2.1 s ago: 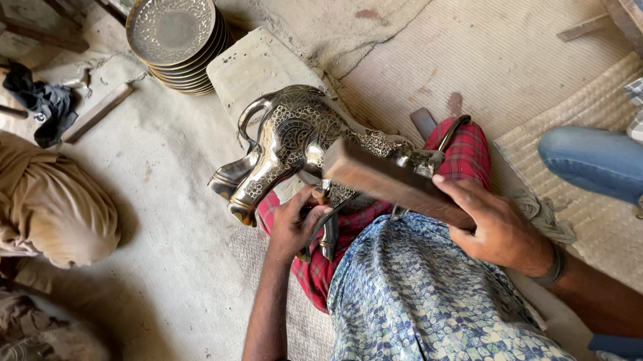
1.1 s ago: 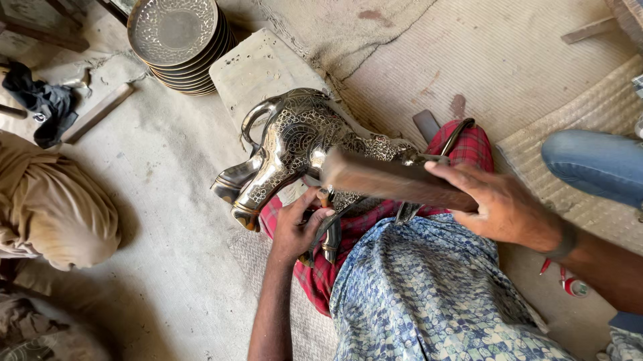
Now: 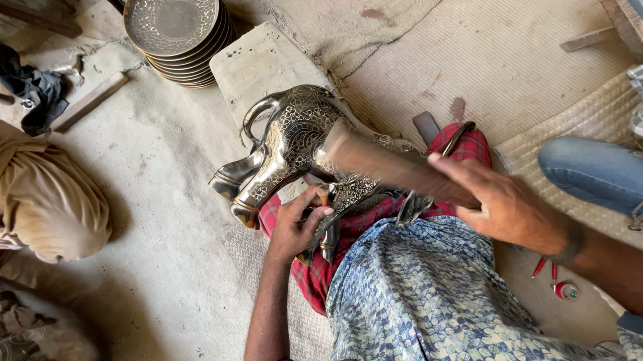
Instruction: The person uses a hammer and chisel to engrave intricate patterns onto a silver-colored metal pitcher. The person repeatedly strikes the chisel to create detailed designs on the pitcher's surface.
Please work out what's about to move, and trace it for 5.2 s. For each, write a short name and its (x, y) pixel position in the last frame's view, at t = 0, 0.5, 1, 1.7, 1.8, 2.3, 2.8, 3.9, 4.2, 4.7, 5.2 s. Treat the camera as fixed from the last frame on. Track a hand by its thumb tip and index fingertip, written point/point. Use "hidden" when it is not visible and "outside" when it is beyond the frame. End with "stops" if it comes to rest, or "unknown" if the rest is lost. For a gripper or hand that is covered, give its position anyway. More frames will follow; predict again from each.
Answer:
wooden mallet bar: (412, 172) (409, 179) (400, 175) (403, 183) (422, 158) (416, 185) (435, 179) (423, 181) (428, 190) (430, 156) (419, 169)
small chisel: (325, 198) (322, 199) (319, 200) (321, 203) (323, 201) (310, 195) (339, 200) (335, 199) stops
left hand: (330, 212)/(323, 186) (328, 212)/(319, 183) (327, 213)/(314, 185) (329, 214)/(321, 189) (330, 216)/(322, 193) (322, 204)/(313, 194) (343, 213)/(336, 188) (340, 211)/(336, 186) stops
right hand: (454, 214)/(434, 152) (458, 208)/(422, 162) (446, 204)/(420, 155) (455, 209)/(426, 166) (455, 203)/(456, 146) (455, 220)/(446, 168) (455, 207)/(459, 167) (464, 203)/(440, 168) (468, 195)/(437, 178) (454, 187)/(460, 137) (456, 194)/(436, 153)

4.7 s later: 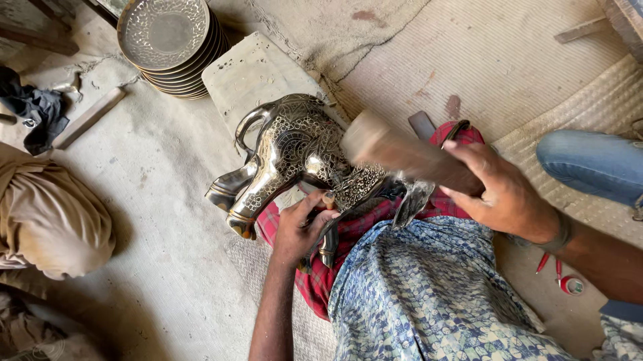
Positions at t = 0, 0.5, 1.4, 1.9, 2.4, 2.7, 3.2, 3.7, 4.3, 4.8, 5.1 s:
wooden mallet bar: (422, 160) (412, 173) (410, 165) (420, 174) (409, 168) (414, 157) (402, 161) (407, 163) (405, 174) (405, 154) (393, 157)
right hand: (448, 190)/(450, 142) (450, 197)/(427, 157) (447, 196)/(434, 150) (454, 172)/(418, 163) (448, 199)/(433, 154) (446, 197)/(431, 142) (439, 187)/(414, 145) (446, 189)/(420, 146) (443, 168)/(405, 156) (448, 176)/(411, 138) (438, 160)/(404, 139)

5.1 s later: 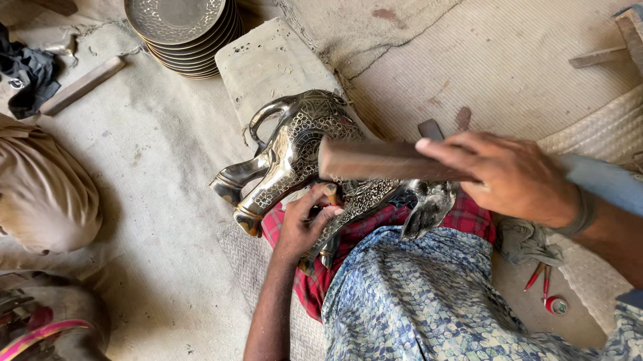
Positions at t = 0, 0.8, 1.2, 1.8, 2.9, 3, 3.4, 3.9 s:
wooden mallet bar: (412, 161) (411, 145) (414, 178) (428, 124) (425, 181) (420, 169) (460, 141) (425, 194)
small chisel: (333, 196) (330, 194) (329, 199) (332, 192) (332, 202) (331, 196) (336, 203) (303, 221)
left hand: (339, 211)/(330, 182) (337, 210)/(328, 183) (337, 211)/(332, 184) (338, 210)/(330, 181) (338, 216)/(333, 188) (337, 214)/(332, 187) (342, 221)/(335, 197) (317, 227)/(296, 214)
right hand: (455, 169)/(428, 145) (450, 193)/(438, 145) (453, 196)/(419, 164) (449, 184)/(454, 124) (466, 179)/(420, 160) (452, 203)/(434, 153) (466, 185)/(471, 140) (464, 222)/(447, 176)

